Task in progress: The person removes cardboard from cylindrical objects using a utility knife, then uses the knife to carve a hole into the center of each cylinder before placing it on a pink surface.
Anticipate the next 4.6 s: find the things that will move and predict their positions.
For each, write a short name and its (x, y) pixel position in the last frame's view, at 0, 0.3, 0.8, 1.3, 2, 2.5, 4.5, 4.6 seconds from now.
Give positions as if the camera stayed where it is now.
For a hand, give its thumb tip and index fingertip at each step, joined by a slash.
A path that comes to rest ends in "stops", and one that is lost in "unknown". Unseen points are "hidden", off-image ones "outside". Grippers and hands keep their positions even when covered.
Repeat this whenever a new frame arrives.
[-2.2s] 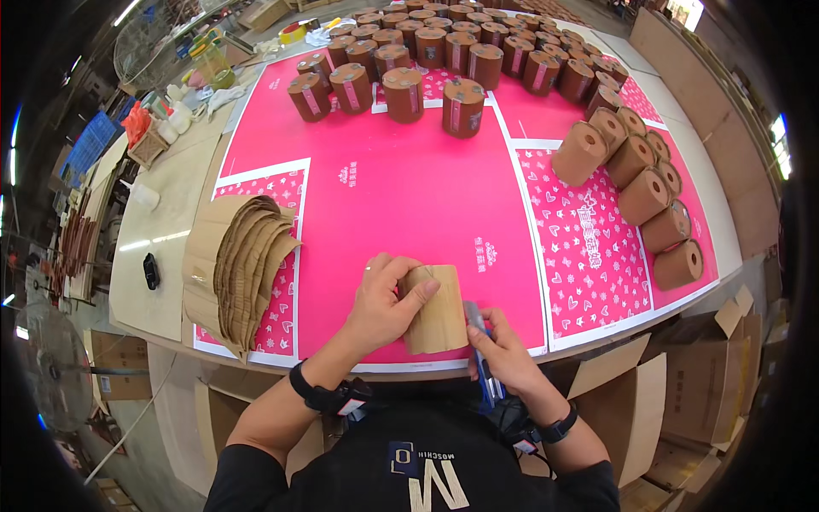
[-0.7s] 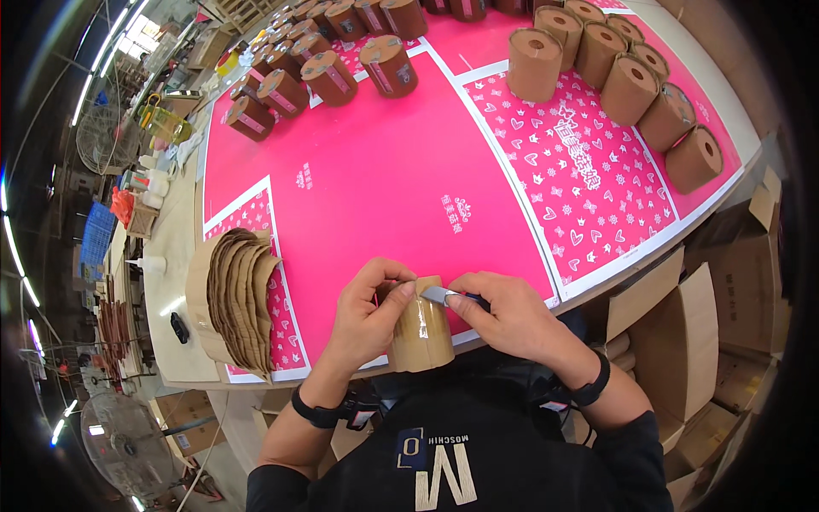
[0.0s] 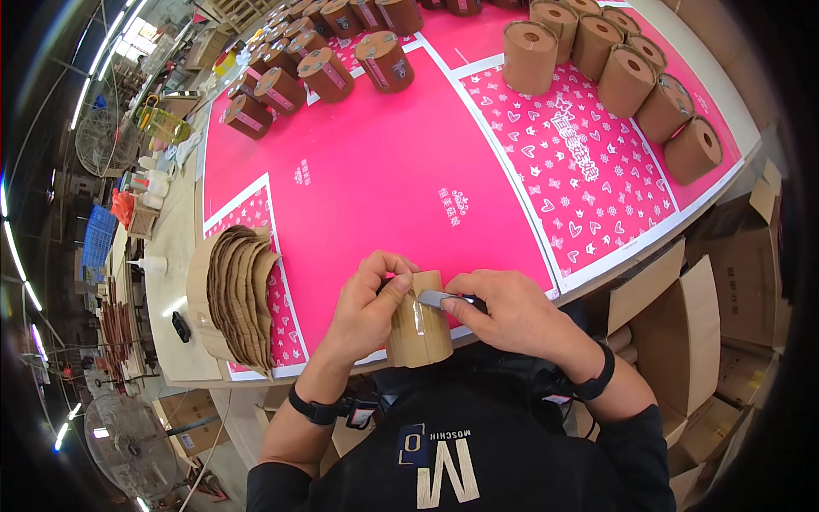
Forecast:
blue utility knife: (456, 302) (458, 305) (472, 340) (452, 304) (512, 215) (454, 120) (513, 316) (519, 308)
brown cylinder: (417, 320) (416, 321) (418, 319) (417, 314) (464, 230) (426, 127) (412, 108) (412, 108)
tan cardboard wrapper: (417, 320) (416, 321) (420, 321) (367, 346) (180, 268) (193, 293) stops
brown cylinder: (529, 58) (529, 58) (529, 58) (529, 58) (529, 58) (529, 58) (435, 349) (433, 341)
tan cardboard wrapper: (529, 61) (529, 61) (529, 61) (529, 61) (529, 61) (529, 61) (435, 349) (433, 341)
left hand: (404, 276)/(407, 279) (403, 275)/(406, 279) (385, 268)/(389, 270) (372, 328)/(371, 283) (218, 329)/(210, 298) (235, 336)/(205, 309) (418, 377)/(426, 302) (418, 365)/(411, 290)
right hand: (448, 306)/(453, 297) (451, 309)/(455, 299) (470, 349)/(475, 335) (431, 328)/(441, 271) (487, 251)/(501, 186) (432, 152)/(446, 103) (493, 304)/(493, 272) (495, 298)/(495, 265)

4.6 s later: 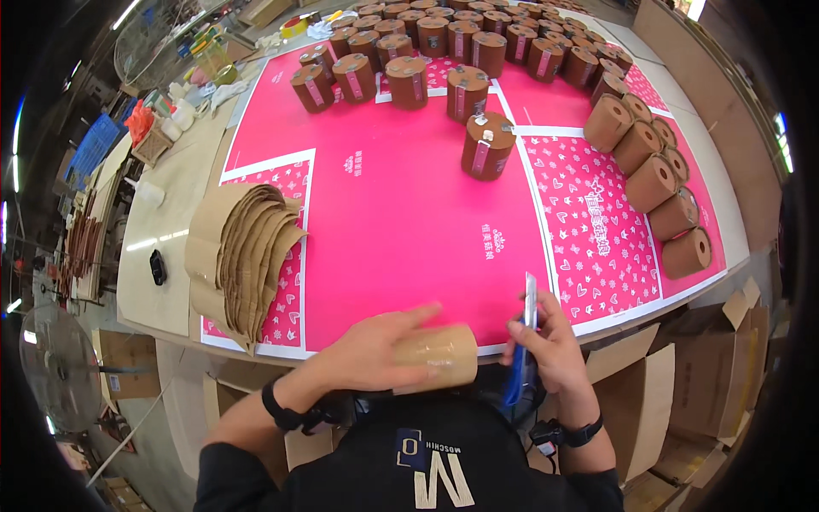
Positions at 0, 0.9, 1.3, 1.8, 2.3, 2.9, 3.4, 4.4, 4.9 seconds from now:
blue utility knife: (523, 343) (478, 324) (472, 324) (471, 332) (520, 340) (520, 312) (533, 301) (538, 318) (520, 312)
brown cylinder: (435, 357) (421, 322) (420, 325) (419, 324) (431, 324) (502, 321) (505, 308) (449, 294) (442, 291)
tan cardboard wrapper: (435, 357) (424, 321) (424, 324) (423, 324) (455, 331) (412, 354) (188, 183) (208, 239) (208, 239)
left hand: (424, 375)/(433, 305) (430, 283)/(433, 280) (428, 282)/(427, 285) (424, 279)/(425, 284) (413, 276)/(410, 269) (391, 338)/(406, 305) (196, 282)/(191, 240) (420, 264)/(466, 279) (403, 258)/(451, 277)
right hand: (508, 330)/(511, 302) (478, 329)/(475, 311) (475, 326)/(473, 309) (472, 339)/(470, 319) (501, 359)/(510, 326) (484, 339)/(521, 282) (512, 313)/(522, 282) (500, 315)/(515, 265) (486, 310)/(497, 292)

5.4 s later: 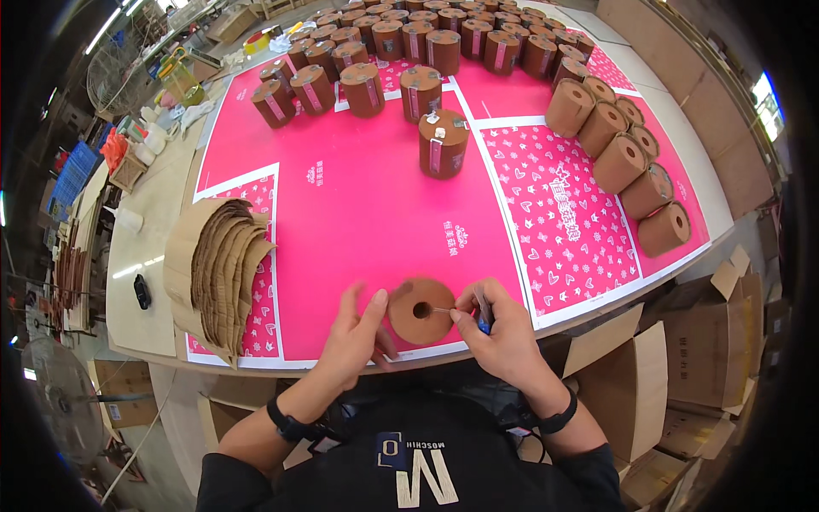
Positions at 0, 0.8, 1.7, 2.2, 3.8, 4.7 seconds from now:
blue utility knife: (484, 314) (513, 311) (470, 334) (463, 342) (356, 318) (359, 337)
brown cylinder: (421, 311) (426, 311) (430, 312) (429, 309) (426, 310) (421, 328)
left hand: (381, 293)/(389, 306) (427, 338)/(435, 268) (439, 342)/(433, 267) (444, 344)/(440, 269) (361, 347)/(352, 314) (365, 339)/(339, 348)
right hand: (457, 312)/(463, 301) (479, 289)/(481, 282) (464, 341)/(451, 314) (451, 336)/(432, 317) (435, 336)/(449, 249) (408, 362)/(438, 285)

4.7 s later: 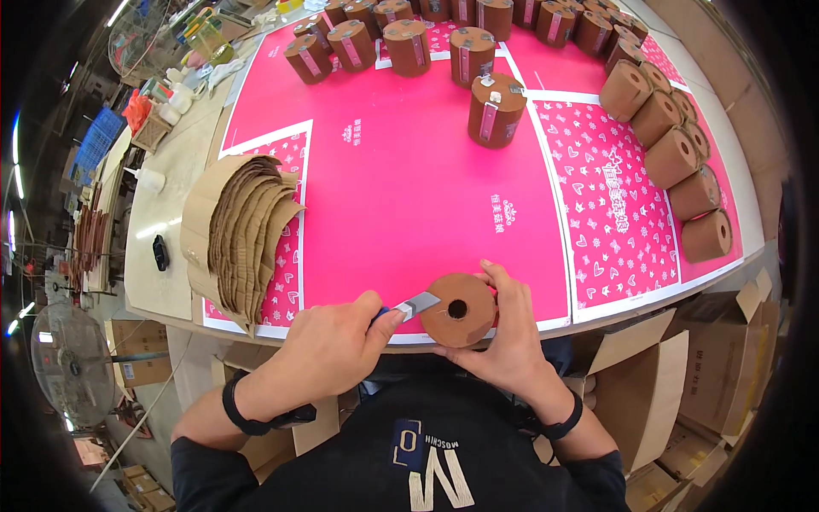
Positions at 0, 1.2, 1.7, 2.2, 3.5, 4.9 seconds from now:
blue utility knife: (390, 315) (399, 315) (392, 311) (391, 310) (397, 308) (415, 274)
left hand: (396, 318)/(367, 325) (401, 316)/(370, 315) (397, 312)/(368, 315) (394, 314)/(364, 317) (396, 307)/(384, 303) (462, 348)/(445, 277)
right hand: (438, 345)/(481, 265) (446, 345)/(466, 273) (442, 344)/(464, 275) (445, 349)/(459, 278) (440, 350)/(468, 280) (460, 322)/(469, 310)

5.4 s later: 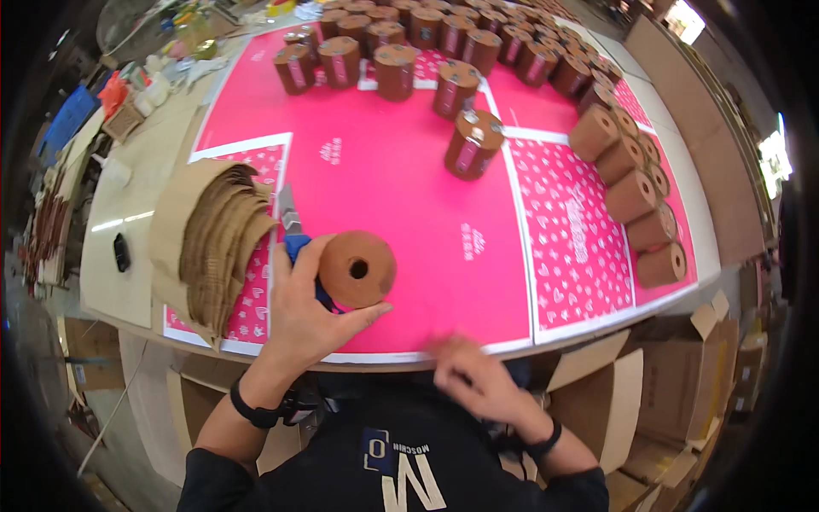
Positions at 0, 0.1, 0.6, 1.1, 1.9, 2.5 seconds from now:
blue utility knife: (297, 246) (306, 242) (341, 233) (350, 243) (327, 270) (350, 261)
brown cylinder: (356, 270) (364, 266) (394, 239) (522, 208) (510, 75) (510, 75)
cardboard-wrapped cylinder: (594, 133) (594, 133) (594, 133) (594, 133) (615, 133) (559, 236)
left hand: (381, 311)/(340, 241) (384, 306)/(340, 234) (401, 259)/(369, 208) (390, 268)/(381, 242) (338, 273)/(342, 255) (372, 279)/(372, 252)
right hand: (453, 365)/(451, 364) (453, 382)/(449, 386) (502, 339)/(508, 325) (507, 234)/(552, 179) (576, 125)/(585, 109) (586, 234)/(577, 205)

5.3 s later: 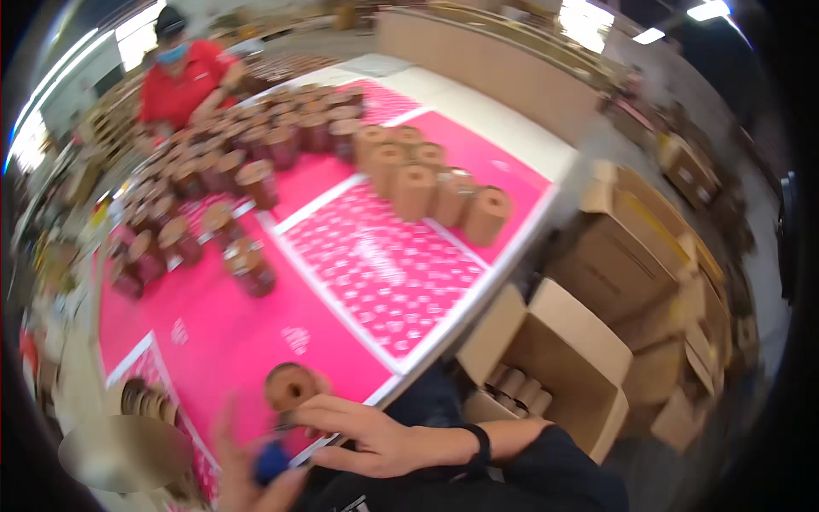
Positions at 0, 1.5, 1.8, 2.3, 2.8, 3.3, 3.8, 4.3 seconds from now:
blue utility knife: (271, 458) (346, 408) (336, 410) (334, 411) (337, 412) (330, 405) (324, 410) (331, 415)
cardboard-wrapped cylinder: (294, 390) (295, 415) (288, 418) (291, 419) (294, 418) (288, 422) (289, 423) (295, 420)
left hand: (302, 474)/(301, 438) (278, 379)/(281, 376) (266, 382)/(270, 382) (270, 383)/(272, 383) (272, 382)/(276, 381) (268, 389)/(272, 384) stops
right hand: (313, 451)/(296, 422) (346, 411)/(336, 397) (334, 412)/(326, 398) (333, 413)/(325, 398) (333, 415)/(327, 401) (332, 409)/(327, 397) (328, 415)/(320, 402) (336, 421)/(335, 416)

